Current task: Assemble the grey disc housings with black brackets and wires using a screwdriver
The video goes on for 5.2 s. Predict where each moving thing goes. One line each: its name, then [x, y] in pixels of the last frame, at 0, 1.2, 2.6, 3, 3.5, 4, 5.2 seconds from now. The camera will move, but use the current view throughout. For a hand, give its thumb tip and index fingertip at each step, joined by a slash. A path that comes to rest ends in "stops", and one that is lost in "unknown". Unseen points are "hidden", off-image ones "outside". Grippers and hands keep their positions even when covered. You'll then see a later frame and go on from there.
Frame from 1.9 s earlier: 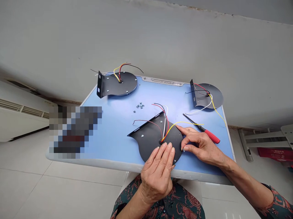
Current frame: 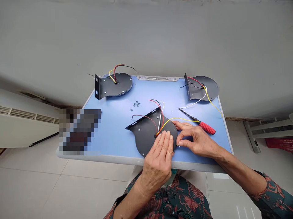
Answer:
small screw: [179, 146] [178, 148] [172, 134] [172, 135] [172, 134] [171, 134] [175, 135]
right hand: [178, 144]/[176, 147] [177, 145]/[176, 148] [180, 130]/[175, 133] [181, 131]/[176, 136] [180, 130]/[176, 133] [180, 131]/[179, 137] [210, 132]/[210, 125]

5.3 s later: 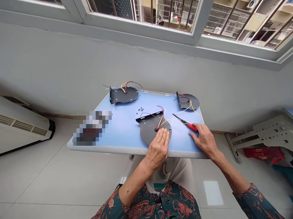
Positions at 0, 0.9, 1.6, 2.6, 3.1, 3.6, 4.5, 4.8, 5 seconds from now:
red-handled screwdriver: [187, 123] [185, 116] [183, 116] [174, 111] [175, 114] [172, 115] [174, 113] [177, 115] [174, 113]
left hand: [164, 144]/[170, 132] [164, 144]/[170, 131] [164, 143]/[170, 132] [164, 143]/[171, 131] [167, 142]/[172, 132] [170, 124]/[170, 126] [171, 125]/[171, 129] stops
right hand: [191, 131]/[192, 126] [185, 112]/[190, 109] [181, 111]/[186, 109] [172, 110]/[169, 102] [167, 107]/[180, 113] [167, 108]/[177, 115] [179, 109]/[177, 109] [180, 108]/[182, 109] [180, 110]/[176, 108]

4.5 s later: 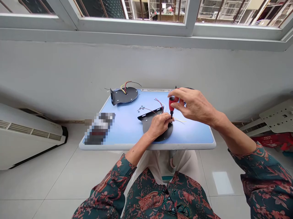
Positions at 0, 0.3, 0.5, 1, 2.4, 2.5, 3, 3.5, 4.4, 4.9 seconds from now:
grey disc housing with black bracket and wires: [156, 124] [156, 124] [156, 124] [157, 124] [157, 124] [158, 124] [161, 125] [167, 126] stops
red-handled screwdriver: [172, 107] [176, 108] [172, 108] [173, 107] [179, 109] [178, 108] [187, 99] [189, 108] [197, 117] [188, 121]
small screw: hidden hidden hidden hidden hidden hidden hidden hidden [163, 131] [171, 132]
left hand: [172, 119]/[172, 123] [173, 121]/[171, 122] [173, 121]/[171, 123] [173, 120]/[172, 123] [140, 113]/[141, 113] [142, 116]/[143, 116] [141, 121]/[144, 124] [134, 114]/[136, 113] [163, 133]/[163, 132] [170, 133]/[171, 132]
right hand: [175, 102]/[174, 102] [177, 101]/[179, 102] [177, 103]/[173, 102] [177, 103]/[172, 101] [176, 102]/[184, 106] [174, 103]/[184, 107] [187, 90]/[191, 97] [193, 104]/[193, 107] [203, 117]/[203, 118] [190, 126]/[189, 123]

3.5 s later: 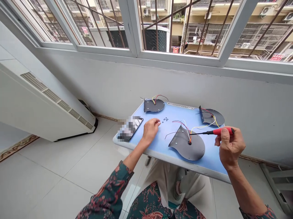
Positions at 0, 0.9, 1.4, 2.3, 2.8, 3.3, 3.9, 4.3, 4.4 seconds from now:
red-handled screwdriver: [215, 132] [221, 144] [211, 145] [207, 146] stops
small screw: hidden [185, 148] [194, 151] [201, 152] [204, 152] stops
left hand: [160, 125]/[161, 124] [186, 150]/[185, 149] [193, 152]/[194, 152] [201, 163]/[202, 159] [199, 162]/[206, 156] [198, 162]/[206, 156] [198, 161]/[203, 155] stops
right hand: [223, 130]/[222, 132] [231, 146]/[229, 146] [214, 151]/[213, 147] [211, 155]/[211, 154] [207, 151]/[205, 149] stops

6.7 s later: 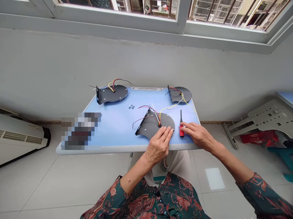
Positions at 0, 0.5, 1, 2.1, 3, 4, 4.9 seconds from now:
red-handled screwdriver: [181, 125] [199, 112] [189, 118] [179, 115] [178, 114] [178, 113] [175, 114]
left hand: [167, 140]/[173, 130] [167, 140]/[175, 129] [167, 140]/[173, 130] [175, 127]/[174, 128] stops
right hand: [188, 131]/[180, 131] [191, 115]/[193, 113] [184, 120]/[186, 119] [177, 117]/[179, 110] [180, 109]/[180, 111] [174, 104]/[180, 108] [175, 108]/[173, 110]

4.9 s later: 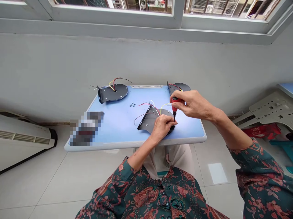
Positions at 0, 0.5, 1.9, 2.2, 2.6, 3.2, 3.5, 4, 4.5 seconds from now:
red-handled screwdriver: [174, 109] [177, 108] [180, 109] [197, 105] [199, 122] [196, 123] stops
small screw: hidden hidden hidden hidden [130, 105] [130, 111] [163, 132] [166, 134] [165, 134]
left hand: [175, 122]/[175, 126] [174, 122]/[176, 122] [144, 124]/[143, 124] [146, 122]/[143, 121] [129, 105]/[130, 105] [129, 112]/[132, 112] [159, 132]/[163, 133] [163, 132]/[166, 135] [159, 134]/[166, 134]
right hand: [174, 103]/[172, 105] [173, 101]/[177, 104] [177, 105]/[179, 104] [204, 96]/[206, 96] [207, 114]/[207, 116] [203, 115]/[203, 117] stops

